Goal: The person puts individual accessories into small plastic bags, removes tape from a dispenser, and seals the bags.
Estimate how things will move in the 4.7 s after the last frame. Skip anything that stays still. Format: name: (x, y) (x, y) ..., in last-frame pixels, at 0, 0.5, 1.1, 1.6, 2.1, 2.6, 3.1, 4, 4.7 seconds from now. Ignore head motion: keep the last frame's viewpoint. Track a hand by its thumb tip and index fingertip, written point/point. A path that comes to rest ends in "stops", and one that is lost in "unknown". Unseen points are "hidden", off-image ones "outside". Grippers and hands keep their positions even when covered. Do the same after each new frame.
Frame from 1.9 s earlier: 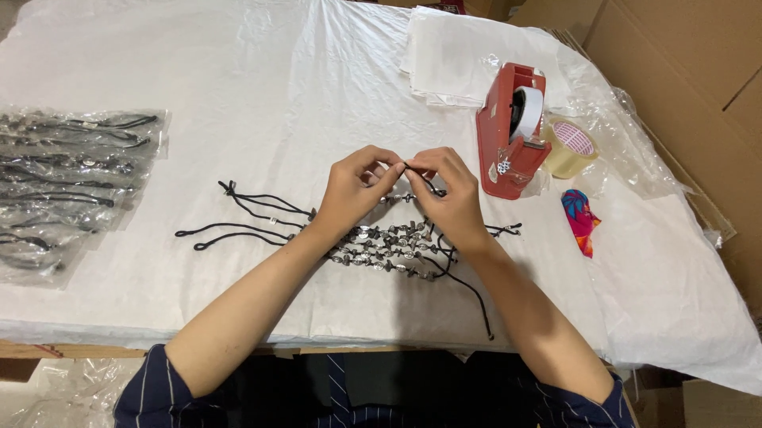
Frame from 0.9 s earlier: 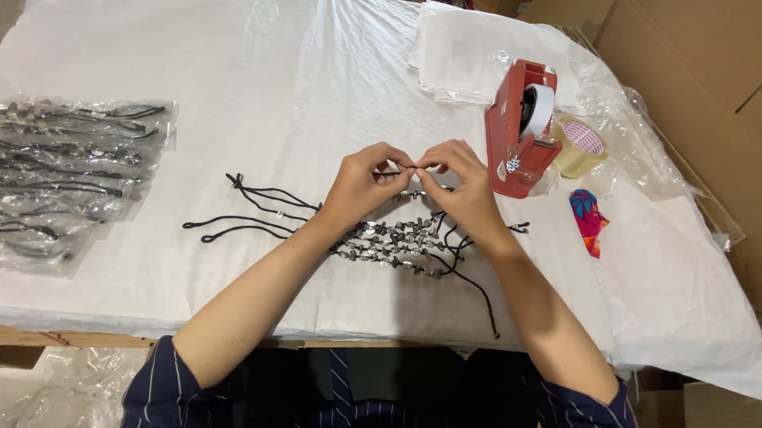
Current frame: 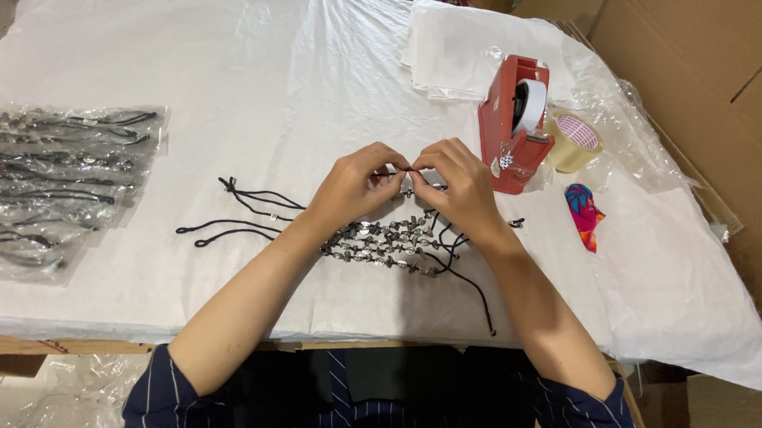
beaded necklace with black cord: (408, 190) (408, 185) (402, 191) (406, 191) (405, 190) (402, 190) (402, 191) (404, 191) (445, 186)
left hand: (403, 177)/(406, 167) (403, 189)/(405, 176) (403, 169)/(409, 156) (404, 164)/(409, 157) (402, 168)/(405, 159) (403, 164)/(408, 154) (396, 156)/(399, 135) (404, 160)/(405, 145) (413, 203)/(415, 193)
right hand: (412, 170)/(416, 171) (411, 178)/(414, 181) (410, 164)/(410, 163) (408, 168)/(412, 165) (410, 167)/(411, 165) (415, 163)/(412, 162) (419, 157)/(414, 161) (418, 161)/(416, 159) (495, 121)/(492, 122)

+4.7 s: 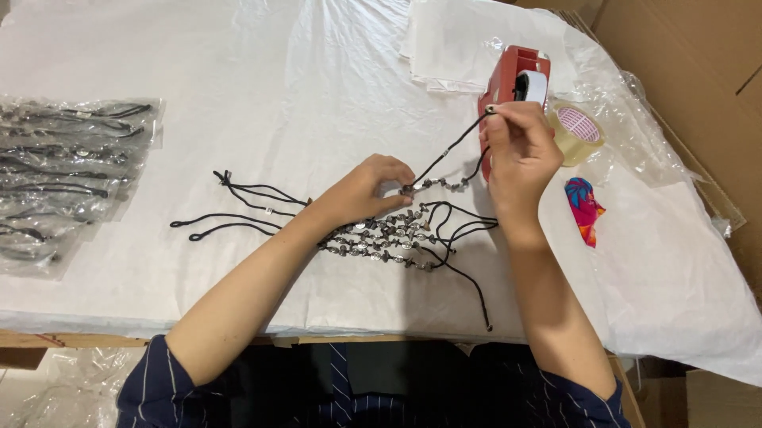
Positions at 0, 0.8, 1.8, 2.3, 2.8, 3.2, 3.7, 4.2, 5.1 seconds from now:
beaded necklace with black cord: (444, 181) (445, 146) (433, 135) (419, 174) (448, 185) (618, 130) (627, 161) (619, 169) (446, 167)
long clear plastic bag: hidden hidden hidden hidden hidden hidden hidden (644, 137) (479, 44)
left hand: (411, 199)/(414, 187) (392, 179)/(401, 148) (374, 136)/(384, 124) (401, 169)/(416, 163) (396, 157)/(415, 153) (390, 160)/(404, 149) (398, 173)/(402, 171) (394, 177)/(400, 176) (392, 149)/(397, 129)
right hand: (495, 113)/(492, 114) (558, 94)/(557, 93) (552, 95)/(552, 93) (389, 180)/(401, 124) (405, 158)/(398, 185) (620, 92)/(609, 103) (628, 164)/(644, 152) (624, 174)/(632, 177) (433, 149)/(429, 145)

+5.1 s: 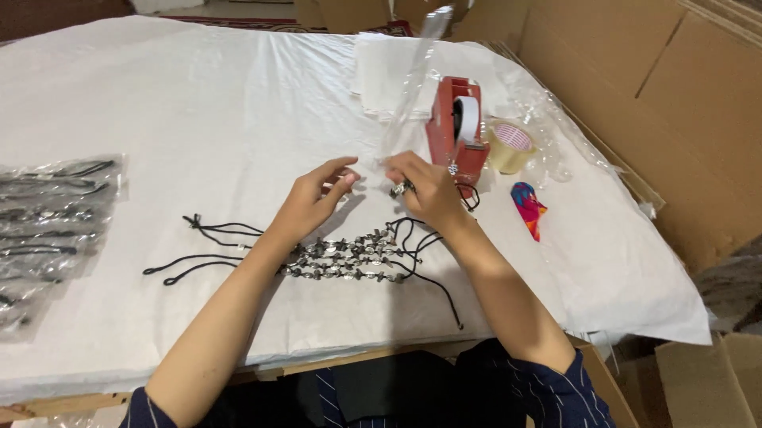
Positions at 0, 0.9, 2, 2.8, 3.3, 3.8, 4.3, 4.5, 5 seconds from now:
beaded necklace with black cord: (404, 189) (390, 195) (392, 186) (377, 198) (373, 199) (388, 190) (409, 192) (440, 223) (417, 190)
long clear plastic bag: (416, 83) (319, 105) (296, 106) (287, 89) (296, 112) (290, 153) (295, 152) (296, 149) (301, 147)
left hand: (354, 178)/(357, 160) (335, 157)/(334, 147) (343, 172)/(329, 152) (330, 158)/(325, 149) (329, 165)/(322, 155) (339, 180)/(328, 157) (334, 167)/(327, 163) (336, 167)/(329, 163) (331, 163)/(325, 161)
right hand: (390, 174)/(386, 171) (367, 190)/(360, 160) (374, 175)/(368, 173) (347, 199)/(349, 191) (352, 197)/(353, 192) (376, 192)/(372, 184) (414, 194)/(410, 186) (425, 217)/(419, 211) (403, 178)/(401, 164)

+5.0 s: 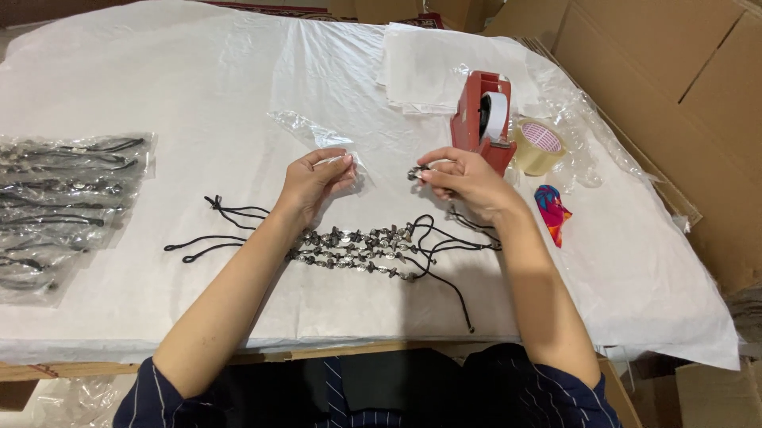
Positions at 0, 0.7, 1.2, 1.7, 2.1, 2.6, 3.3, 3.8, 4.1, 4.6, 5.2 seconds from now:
beaded necklace with black cord: (435, 190) (403, 187) (406, 187) (405, 195) (394, 193) (393, 191) (385, 179) (385, 177) (379, 181) (384, 180) (386, 175)
long clear plastic bag: (321, 139) (324, 139) (321, 139) (331, 143) (314, 147) (336, 145) (324, 143) (333, 146) (348, 145) (357, 146) (344, 141)
left hand: (350, 157)/(344, 154) (359, 158)/(349, 155) (362, 159)/(354, 155) (380, 176)/(367, 157) (370, 170)/(360, 153) (386, 180)/(377, 159) (367, 165)/(358, 156) (381, 176)/(371, 161) (378, 168)/(373, 159) (381, 166)/(384, 162) (349, 149)/(362, 150)
right hand: (422, 177)/(420, 163) (381, 186)/(389, 173) (384, 185)/(393, 173) (388, 183)/(401, 176) (386, 184)/(386, 172) (389, 181)/(391, 172) (383, 185)/(386, 167) (386, 183)/(390, 173) (385, 186)/(383, 172) (390, 181)/(393, 161) (395, 175)/(395, 164)

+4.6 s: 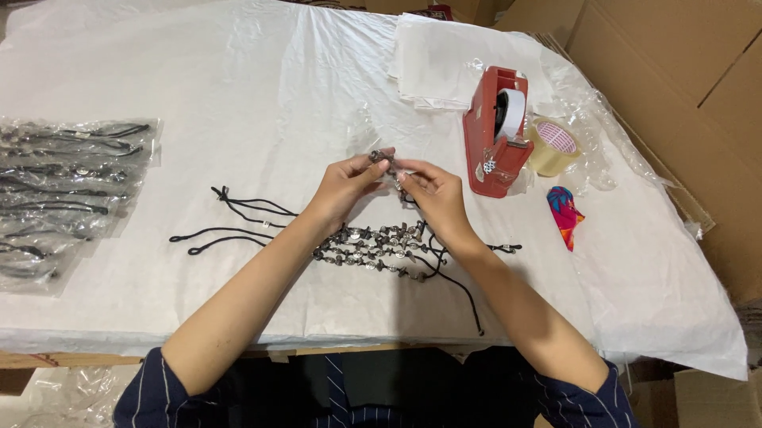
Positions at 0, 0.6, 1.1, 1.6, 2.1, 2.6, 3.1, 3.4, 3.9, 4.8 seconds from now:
beaded necklace with black cord: (393, 174) (396, 169) (392, 171) (384, 166) (393, 163) (388, 163) (389, 159) (389, 158) (390, 159) (391, 166)
long clear plastic bag: (367, 138) (354, 133) (341, 137) (352, 132) (344, 129) (337, 131) (344, 130) (344, 130) (340, 134) (337, 135)
left hand: (391, 159)/(394, 155) (359, 141)/(372, 142) (381, 164)/(374, 158) (363, 148)/(359, 144) (386, 169)/(372, 150) (385, 167)/(372, 152) (392, 173)/(377, 151) (384, 162)/(378, 154) (380, 157)/(380, 161) (386, 165)/(386, 167)
right hand: (399, 175)/(403, 155) (405, 169)/(405, 158) (399, 174)/(402, 165) (382, 193)/(394, 159) (405, 173)/(410, 161) (393, 180)/(398, 166) (402, 172)/(415, 158) (405, 172)/(414, 150) (399, 179)/(399, 151) (399, 182)/(408, 170)

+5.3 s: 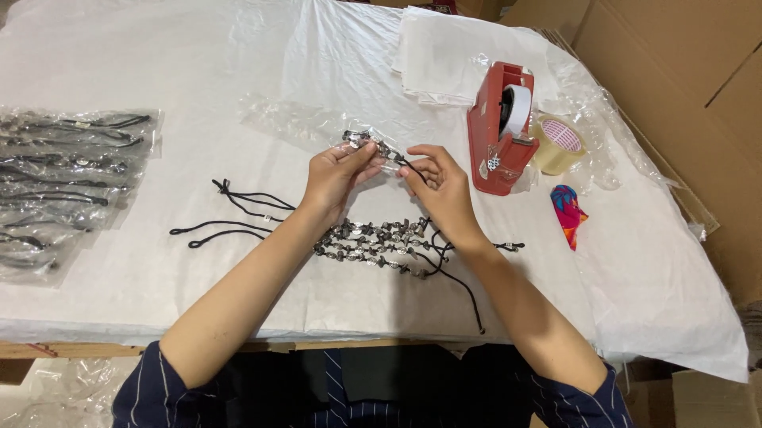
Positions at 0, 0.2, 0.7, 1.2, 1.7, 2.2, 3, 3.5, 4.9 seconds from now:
beaded necklace with black cord: (386, 151) (384, 151) (385, 159) (389, 161) (395, 156) (393, 152) (455, 122) (472, 73) (474, 58)
long clear plastic bag: (319, 126) (320, 126) (331, 123) (337, 126) (331, 132) (331, 134) (379, 113) (428, 110) (449, 108)
left hand: (373, 145)/(372, 148) (371, 145)/(368, 147) (374, 145)/(377, 153) (376, 142)/(386, 155) (373, 147)/(370, 146) (379, 154)/(368, 141) (423, 180)/(420, 165) (395, 96)/(398, 72) (487, 35)/(482, 44)
right hand: (404, 171)/(408, 153) (402, 170)/(400, 153) (403, 181)/(386, 146) (407, 182)/(386, 145) (414, 163)/(417, 150) (421, 161)/(426, 150) (462, 122)/(460, 127) (472, 72)/(470, 64) (512, 8)/outside

